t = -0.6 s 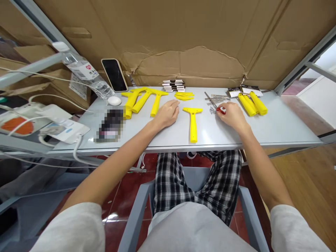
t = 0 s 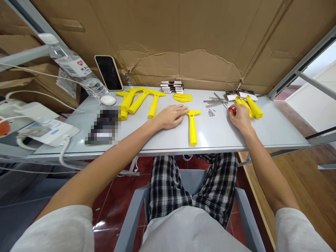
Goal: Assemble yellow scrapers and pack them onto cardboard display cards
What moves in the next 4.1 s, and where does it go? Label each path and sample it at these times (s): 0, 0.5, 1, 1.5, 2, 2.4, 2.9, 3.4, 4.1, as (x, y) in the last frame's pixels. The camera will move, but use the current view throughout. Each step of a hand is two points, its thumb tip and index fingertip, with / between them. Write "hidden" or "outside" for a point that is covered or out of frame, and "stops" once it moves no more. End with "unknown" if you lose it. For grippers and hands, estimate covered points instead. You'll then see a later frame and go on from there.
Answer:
thin metal scraper blade: hidden (209, 102) (210, 102) (204, 101) (187, 105) (187, 105) (187, 107) (189, 108) (189, 110)
left hand: (183, 118)/(189, 111) (183, 115)/(189, 111) (178, 108)/(184, 108) (179, 113)/(184, 111) (180, 105)/(181, 98) (182, 107)/(183, 105) (180, 108)/(182, 105) (180, 110)/(182, 108) (181, 112)/(182, 112)
right hand: (232, 111)/(230, 108) (215, 100)/(214, 98) (217, 103)/(214, 102) (210, 98)/(209, 101) (194, 105)/(192, 108) (194, 104)/(192, 104) (193, 108)/(194, 106) (194, 112)/(195, 108) (195, 115)/(197, 113)

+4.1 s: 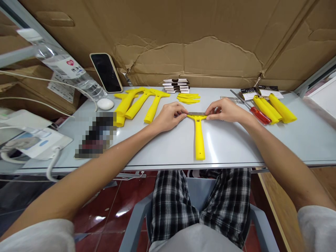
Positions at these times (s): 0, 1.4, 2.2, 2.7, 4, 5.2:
left hand: (187, 115)/(189, 115) (185, 111)/(187, 111) (181, 124)/(181, 116) (180, 132)/(177, 121) (184, 134)/(178, 121) (184, 136)/(178, 122)
right hand: (204, 119)/(206, 116) (206, 113)/(204, 112) (206, 126)/(205, 113) (209, 131)/(207, 118) (208, 132)/(206, 119) (205, 133)/(206, 120)

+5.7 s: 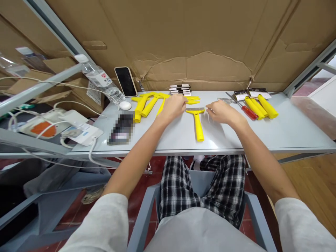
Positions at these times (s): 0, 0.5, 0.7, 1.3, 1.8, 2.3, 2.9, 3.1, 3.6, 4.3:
yellow plastic cover plate: (193, 103) (193, 102) (192, 103) (198, 95) (194, 99) (194, 102) (195, 107) (194, 107) (194, 105) (181, 115)
left hand: (182, 104)/(186, 105) (185, 104)/(188, 104) (186, 103)/(188, 103) (198, 98)/(197, 98) (193, 100)/(192, 92) (189, 107)/(190, 100) (187, 109)/(190, 104) (187, 110)/(190, 105) (187, 110)/(190, 105) (174, 115)/(174, 113)
right hand: (207, 110)/(209, 112) (204, 97)/(203, 98) (204, 97)/(203, 98) (196, 102)/(199, 93) (198, 103)/(200, 99) (198, 104)/(201, 101) (202, 107)/(202, 107) (202, 106)/(202, 106) (201, 104)/(203, 104) (203, 108)/(202, 107)

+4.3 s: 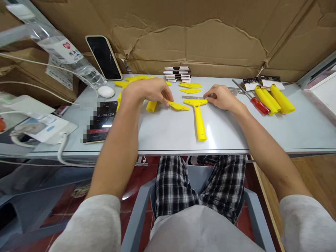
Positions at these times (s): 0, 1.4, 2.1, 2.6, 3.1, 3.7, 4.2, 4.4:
left hand: (170, 105)/(171, 103) (185, 98)/(189, 93) (185, 104)/(188, 99) (185, 102)/(189, 100) (185, 101)/(189, 100) (184, 101)/(187, 96) (170, 111)/(176, 105) (169, 111)/(173, 107)

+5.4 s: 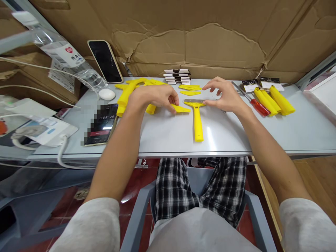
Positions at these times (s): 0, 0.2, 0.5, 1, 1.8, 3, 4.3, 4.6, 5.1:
yellow plastic cover plate: (180, 109) (185, 104) (189, 95) (195, 96) (195, 100) stops
left hand: (175, 114)/(177, 108) (180, 109)/(180, 102) (189, 103)/(188, 94) (191, 100)/(190, 94) (186, 101)/(187, 99) (186, 105)/(189, 99) (183, 95)/(186, 95) (183, 94)/(186, 94) (177, 89)/(180, 89)
right hand: (201, 104)/(202, 91) (195, 106)/(197, 96) (194, 101)/(195, 96) (201, 98)/(203, 97) (202, 101)/(201, 101) (202, 106)/(200, 101) (206, 98)/(204, 97) (211, 95)/(205, 95) (217, 103)/(210, 94)

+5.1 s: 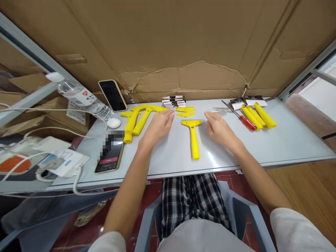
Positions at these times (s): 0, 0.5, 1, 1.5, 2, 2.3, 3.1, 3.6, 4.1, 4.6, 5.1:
small metal screw: hidden hidden hidden hidden (220, 121) (220, 124) (194, 117) (188, 119) (193, 119) (186, 121) (185, 119)
left hand: (174, 115)/(177, 112) (179, 140)/(178, 130) stops
right hand: (209, 123)/(203, 114) (202, 141)/(202, 130) (202, 142)/(202, 131) (203, 143)/(200, 135) (224, 122)/(221, 122) (223, 123)/(221, 123) (195, 116)/(196, 118) (188, 118)/(189, 120) (194, 119)/(194, 121) (187, 121)/(187, 123) (188, 119)/(186, 122)

